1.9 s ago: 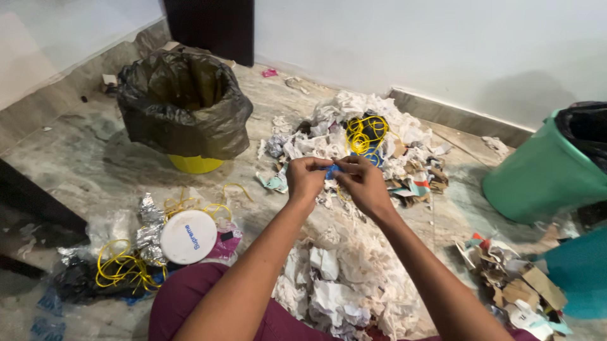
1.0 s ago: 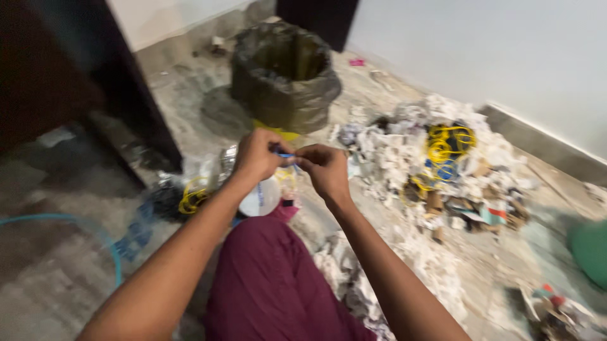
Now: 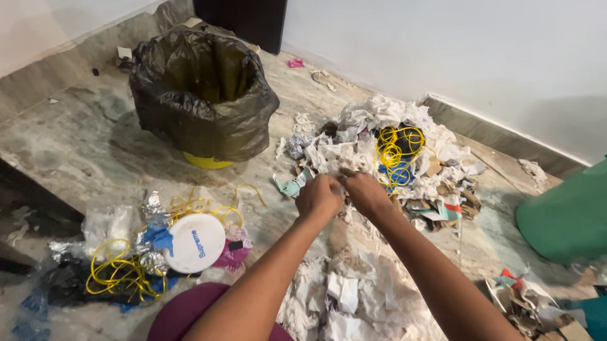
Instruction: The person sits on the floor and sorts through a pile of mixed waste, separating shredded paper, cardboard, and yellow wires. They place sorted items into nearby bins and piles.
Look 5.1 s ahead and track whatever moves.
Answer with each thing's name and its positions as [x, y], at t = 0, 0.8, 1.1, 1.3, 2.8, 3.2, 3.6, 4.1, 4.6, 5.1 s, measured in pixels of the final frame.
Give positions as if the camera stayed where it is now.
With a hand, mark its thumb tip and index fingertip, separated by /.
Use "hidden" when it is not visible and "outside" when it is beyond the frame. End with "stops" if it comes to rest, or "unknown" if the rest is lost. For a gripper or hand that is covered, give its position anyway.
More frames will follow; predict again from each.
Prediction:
crumpled white tissue: [345, 159] [359, 159] [362, 158] [349, 161] [402, 258] [358, 305] [375, 297] hidden hidden hidden
left hand: [342, 196]/[336, 184] [342, 174]/[340, 166] [348, 173]/[343, 155] [353, 165]/[344, 143] [395, 264]/[393, 257] [349, 305]/[354, 296] [351, 285]/[353, 280] [342, 219]/[340, 209] [337, 215]/[336, 217] [336, 208]/[336, 212]
right hand: [351, 188]/[336, 177] [381, 148]/[393, 137] [381, 150]/[388, 139] [361, 162]/[357, 150] [422, 269]/[410, 249] [370, 314]/[366, 306] [416, 310]/[411, 299] [385, 238]/[392, 231] [409, 228]/[408, 226] [375, 225]/[372, 223]

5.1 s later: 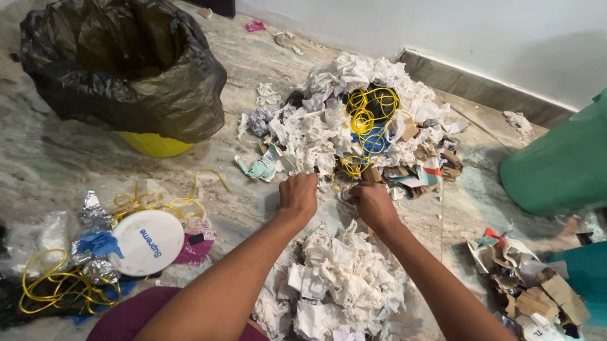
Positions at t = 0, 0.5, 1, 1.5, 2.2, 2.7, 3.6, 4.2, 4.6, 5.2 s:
small white paper scraps: [328, 189] [333, 170] [384, 191] [348, 278] hidden hidden hidden hidden hidden hidden
small thin yellowish scrap: hidden hidden hidden hidden hidden [364, 194] [348, 173] [116, 206] [116, 205] hidden
left hand: [309, 183]/[310, 187] [335, 165]/[334, 162] [385, 197]/[386, 181] [342, 281]/[345, 274] [359, 198]/[352, 191] [359, 202]/[355, 194] [346, 176]/[339, 169] [120, 206]/[110, 196] [103, 208]/[95, 204] [287, 140]/[284, 133]
right hand: [352, 197]/[349, 195] [382, 178]/[384, 173] [396, 215]/[393, 196] [349, 300]/[348, 296] [383, 212]/[376, 203] [373, 195]/[368, 187] [356, 179]/[356, 169] [142, 207]/[137, 192] [152, 214]/[135, 197] [290, 182]/[287, 176]

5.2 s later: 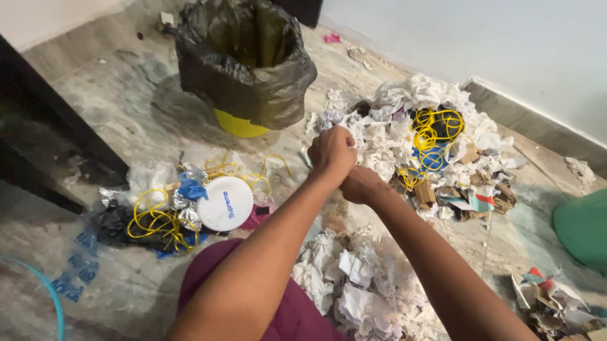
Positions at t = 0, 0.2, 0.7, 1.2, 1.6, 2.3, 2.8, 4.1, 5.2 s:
torn pale teal carton scrap: [308, 156] [315, 158] [330, 163] [329, 151] [375, 159] [434, 219] [423, 225] [563, 303] [563, 303]
left hand: [353, 148]/[351, 142] [351, 137]/[347, 130] [338, 123]/[335, 117] [327, 122]/[316, 121] [375, 140]/[371, 158] [439, 213]/[434, 207] [426, 214]/[421, 217] [560, 324]/[559, 308] [417, 226]/[414, 217]
right hand: [342, 188]/[339, 182] [325, 191]/[324, 177] [330, 181]/[328, 169] [334, 155]/[332, 149] [381, 183]/[387, 184] [447, 224]/[445, 207] [453, 227]/[440, 211] outside [431, 237]/[431, 230]

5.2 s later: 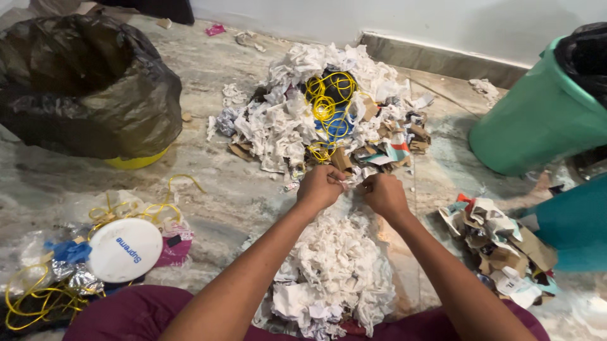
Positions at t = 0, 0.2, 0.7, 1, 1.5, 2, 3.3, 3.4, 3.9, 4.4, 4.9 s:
small brown cardboard scrap: [363, 188] [388, 181] [534, 222] hidden hidden hidden hidden hidden hidden hidden hidden
folded brown cardboard piece: [340, 159] [340, 159] [340, 159] [340, 159] [340, 159] [348, 156] [379, 183] [380, 185] [420, 195] [543, 224] [527, 251]
left hand: [345, 188]/[341, 180] [362, 190]/[358, 181] [466, 224]/[468, 210] [388, 190]/[387, 178] [326, 178]/[323, 170] [336, 161]/[334, 161] [380, 176]/[381, 173] [383, 172]/[381, 174] [420, 191]/[422, 180] [514, 243]/[499, 223] [443, 218]/[440, 207]
right hand: [365, 193]/[364, 186] [382, 189]/[382, 180] [528, 220]/[536, 219] [514, 224]/[533, 221] [356, 173]/[354, 155] [358, 155]/[359, 150] [396, 185]/[393, 176] [397, 186]/[394, 178] [441, 191]/[428, 179] [570, 231]/[570, 216] [572, 237]/[574, 233]

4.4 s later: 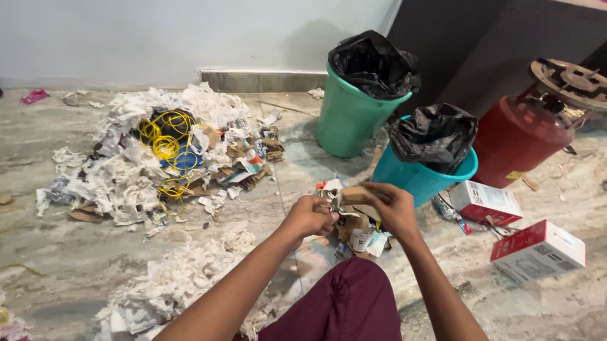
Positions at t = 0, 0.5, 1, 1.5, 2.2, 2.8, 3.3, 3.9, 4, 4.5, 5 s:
folded brown cardboard piece: [355, 195] [357, 219] stops
teal carton with red and white stripe: [249, 166] [249, 166] [249, 166] [254, 151] [232, 182] [223, 190] [230, 188] [238, 196] [238, 196] [232, 197] [231, 193]
left hand: [338, 217]/[331, 206] [286, 217]/[286, 209] [204, 211]/[206, 207] [202, 196]/[204, 189] [220, 187]/[206, 156] [213, 183]/[213, 180] [223, 200]/[224, 182] [217, 192]/[223, 185] [218, 192]/[223, 184] [214, 190]/[216, 177] [215, 188]/[215, 178]
right hand: [367, 194]/[366, 183] [369, 198]/[370, 195] [259, 189]/[258, 179] [259, 156]/[264, 146] [254, 174]/[249, 175] [240, 183]/[233, 183] [248, 175]/[245, 181] [240, 194]/[235, 185] [240, 195]/[233, 186] [239, 198]/[229, 178] [240, 198]/[224, 187]

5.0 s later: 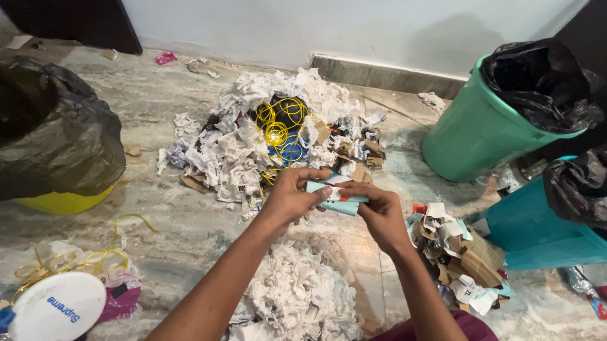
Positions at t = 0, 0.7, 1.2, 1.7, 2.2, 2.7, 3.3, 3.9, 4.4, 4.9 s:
teal carton with red and white stripe: [337, 195] [340, 193] [441, 206] [492, 224] [494, 238] stops
crumpled dark foil wrapper: hidden hidden hidden hidden [354, 148] [357, 144] [362, 139] [295, 191] [304, 198] [292, 201]
left hand: [331, 192]/[330, 178] [329, 181]/[331, 179] [445, 229]/[439, 207] [414, 220]/[416, 210] [350, 183]/[350, 178] [352, 183]/[352, 183] [350, 149]/[344, 149] [289, 201]/[295, 181] [302, 201]/[306, 192] [283, 200]/[287, 189]
right hand: [354, 207]/[340, 192] [353, 196]/[348, 184] [490, 239]/[478, 220] [506, 239]/[507, 235] [378, 166]/[380, 155] [363, 148]/[365, 137] [368, 149]/[373, 144] [302, 208]/[312, 181] [320, 197]/[318, 190] [313, 192]/[301, 204]

